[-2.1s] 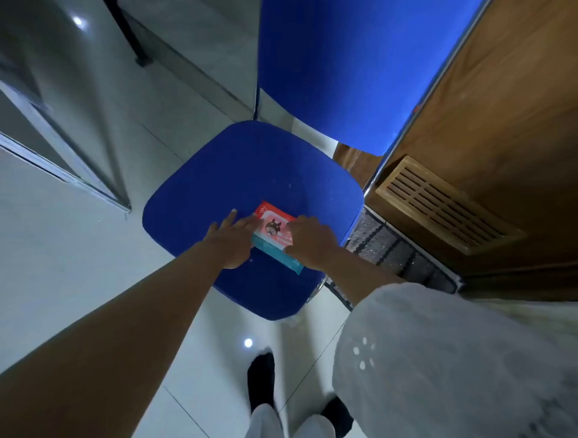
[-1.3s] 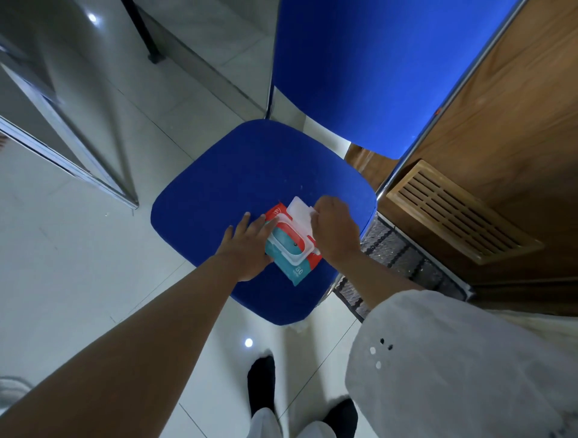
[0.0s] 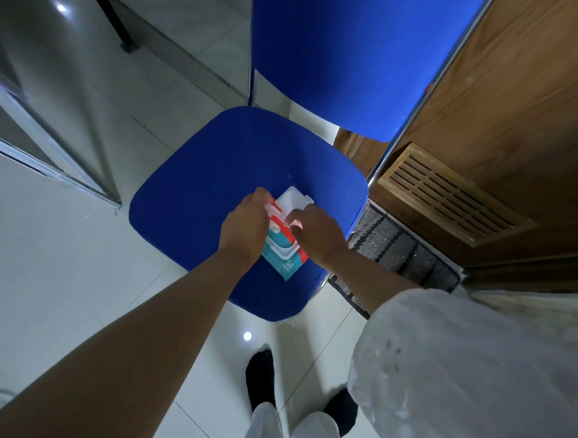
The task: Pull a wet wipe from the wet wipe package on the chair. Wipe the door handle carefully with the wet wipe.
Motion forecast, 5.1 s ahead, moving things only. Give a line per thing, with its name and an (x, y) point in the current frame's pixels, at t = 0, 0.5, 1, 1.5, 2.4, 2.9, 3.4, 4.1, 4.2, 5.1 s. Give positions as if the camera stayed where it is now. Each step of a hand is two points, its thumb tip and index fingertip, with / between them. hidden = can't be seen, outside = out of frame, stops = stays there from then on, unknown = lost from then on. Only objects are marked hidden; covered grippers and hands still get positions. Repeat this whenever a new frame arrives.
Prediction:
red and teal wet wipe package: (284, 240) (271, 241) (284, 244) (288, 242) (289, 244) (345, 275) hidden hidden hidden hidden
white wet wipe: hidden hidden (277, 223) (313, 219) (304, 240) (525, 86) hidden hidden hidden hidden
left hand: (265, 206)/(265, 199) (255, 208)/(260, 198) (262, 212)/(266, 205) (285, 240)/(282, 225) (284, 228)/(289, 226) (538, 39)/(542, 37) unknown
right hand: (293, 221)/(291, 221) (279, 220)/(278, 217) (293, 216)/(285, 219) (323, 218)/(316, 221) (297, 216)/(294, 228) (553, 59)/(508, 38) unknown

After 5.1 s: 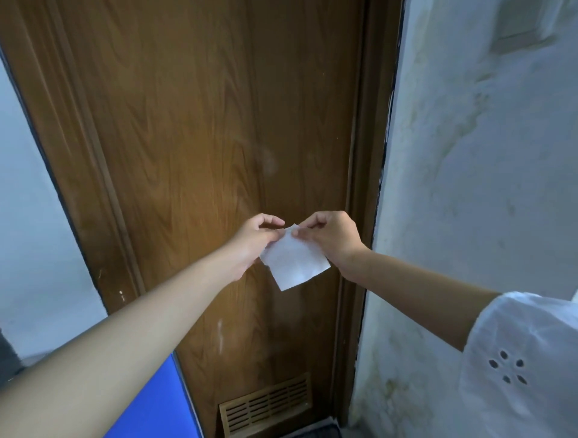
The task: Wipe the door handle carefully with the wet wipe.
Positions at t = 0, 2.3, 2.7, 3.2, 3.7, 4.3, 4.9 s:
white wet wipe: (294, 259) (335, 230) (339, 230) (342, 229) (338, 227) (339, 231) (342, 228)
left hand: (286, 229)/(286, 224) (334, 240)/(335, 227) (344, 239)/(341, 226) (342, 237)/(342, 226) (340, 235)/(343, 226) (336, 236)/(338, 228) (337, 232)/(343, 227)
right hand: (293, 227)/(296, 233) (341, 232)/(338, 231) (346, 236)/(342, 231) (348, 231)/(341, 229) (345, 226)/(335, 231) (345, 226)/(335, 232) (349, 232)/(341, 236)

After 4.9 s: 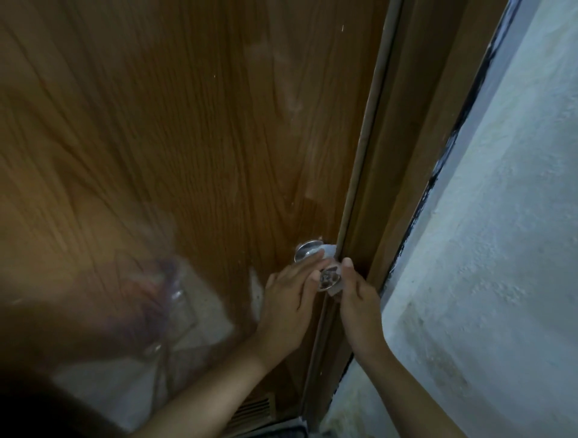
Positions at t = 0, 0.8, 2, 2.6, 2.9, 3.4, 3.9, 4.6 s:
white wet wipe: (329, 256) (304, 267) (325, 290) (330, 285) (331, 291) (321, 301) (317, 295) (310, 274)
left hand: (315, 269)/(331, 252) (304, 281)/(326, 280) (318, 282)/(328, 256) (317, 281)/(327, 256) (319, 284)/(326, 255) (316, 298)/(308, 284) (310, 289)/(321, 287) (257, 275)/(270, 263)
right hand: (343, 263)/(323, 270) (305, 281)/(306, 263) (321, 294)/(323, 286) (334, 279)/(335, 274) (337, 291)/(335, 281) (325, 294)/(321, 285) (321, 278)/(318, 286) (364, 252)/(361, 243)

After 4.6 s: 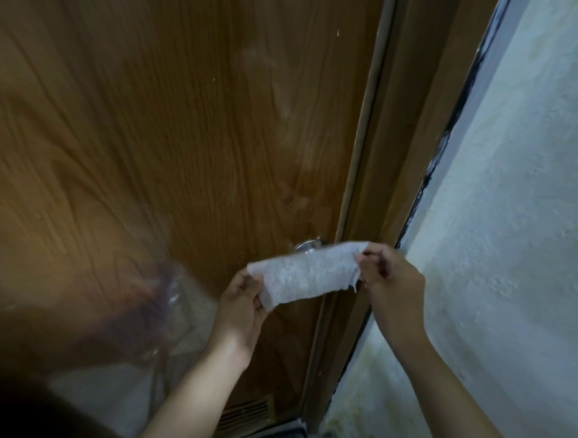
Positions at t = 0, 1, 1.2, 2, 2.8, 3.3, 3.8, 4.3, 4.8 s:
white wet wipe: (309, 274) (315, 268) (321, 272) (328, 274) (325, 278) (327, 279) (326, 275) (325, 273) (319, 279)
left hand: (256, 275)/(269, 263) (304, 278)/(302, 268) (317, 260)/(327, 265) (332, 251)/(336, 254) (337, 264)/(333, 257) (332, 254)/(345, 262) (335, 257)/(342, 261) (328, 252)/(337, 260) (328, 274)/(331, 283)
right hand: (362, 250)/(359, 242) (335, 266)/(329, 252) (331, 280)/(323, 265) (341, 273)/(330, 252) (350, 258)/(345, 255) (342, 266)/(337, 261) (336, 268)/(331, 257) (339, 268)/(332, 256) (338, 268)/(334, 263)

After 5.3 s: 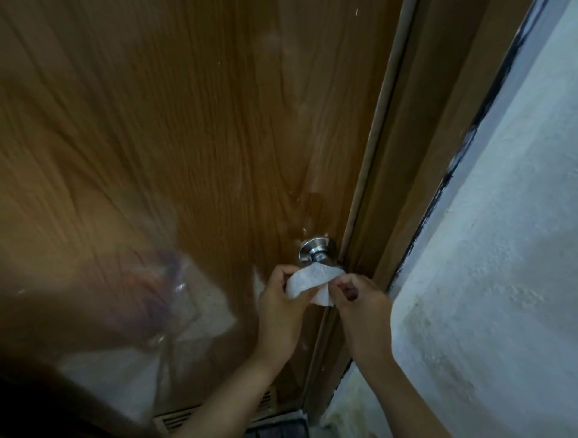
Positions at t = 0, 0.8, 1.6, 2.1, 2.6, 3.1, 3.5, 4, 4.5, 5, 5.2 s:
white wet wipe: (313, 281) (311, 249) (312, 247) (315, 247) (314, 247) (320, 253) (317, 256) (338, 264) (339, 263) (338, 259) (333, 260)
left hand: (321, 282)/(311, 273) (304, 253)/(295, 244) (306, 275)/(314, 257) (324, 258)/(329, 247) (329, 271)/(352, 277) (315, 255)/(321, 250) (317, 264)/(333, 263) (343, 255)/(351, 257) (338, 250)/(355, 259) (337, 251)/(352, 256) (347, 258)/(352, 258)
right hand: (331, 279)/(333, 278) (325, 256)/(327, 244) (305, 255)/(312, 253) (345, 251)/(321, 260) (300, 263)/(307, 259) (340, 248)/(326, 253) (322, 256)/(326, 248) (346, 261)/(351, 265) (346, 265)/(347, 263) (347, 262)/(348, 258) (345, 263)/(350, 257)

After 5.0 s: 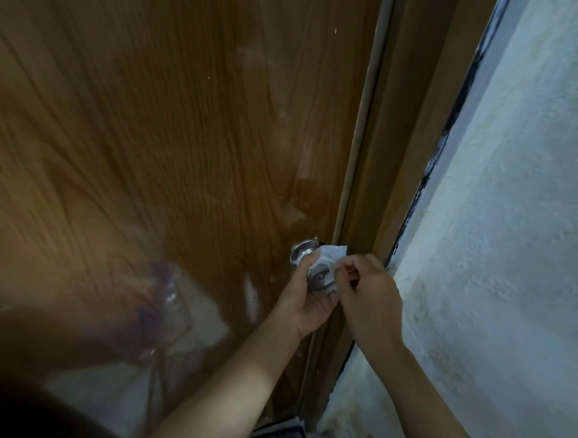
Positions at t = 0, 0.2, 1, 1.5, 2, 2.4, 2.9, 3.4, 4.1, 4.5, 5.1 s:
white wet wipe: (329, 261) (324, 262) (307, 277) (304, 269) (305, 261) (302, 264) (313, 282) (311, 291) (312, 284) (307, 284) (293, 286)
left hand: (328, 253)/(342, 258) (337, 259)/(342, 259) (278, 262)/(262, 263) (293, 278)/(306, 274) (287, 264)/(300, 262) (295, 273)/(307, 274) (311, 275)/(312, 271) (307, 286)/(306, 281) (311, 281)/(313, 262) (285, 275)/(295, 271) (269, 262)/(283, 264)
right hand: (337, 263)/(338, 259) (335, 264)/(340, 258) (320, 264)/(333, 242) (304, 258)/(317, 251) (308, 256)/(293, 266) (301, 261)/(322, 251) (319, 288)/(319, 284) (325, 289)/(321, 282) (315, 276)/(313, 268) (318, 293)/(312, 271) (315, 277)/(308, 273)

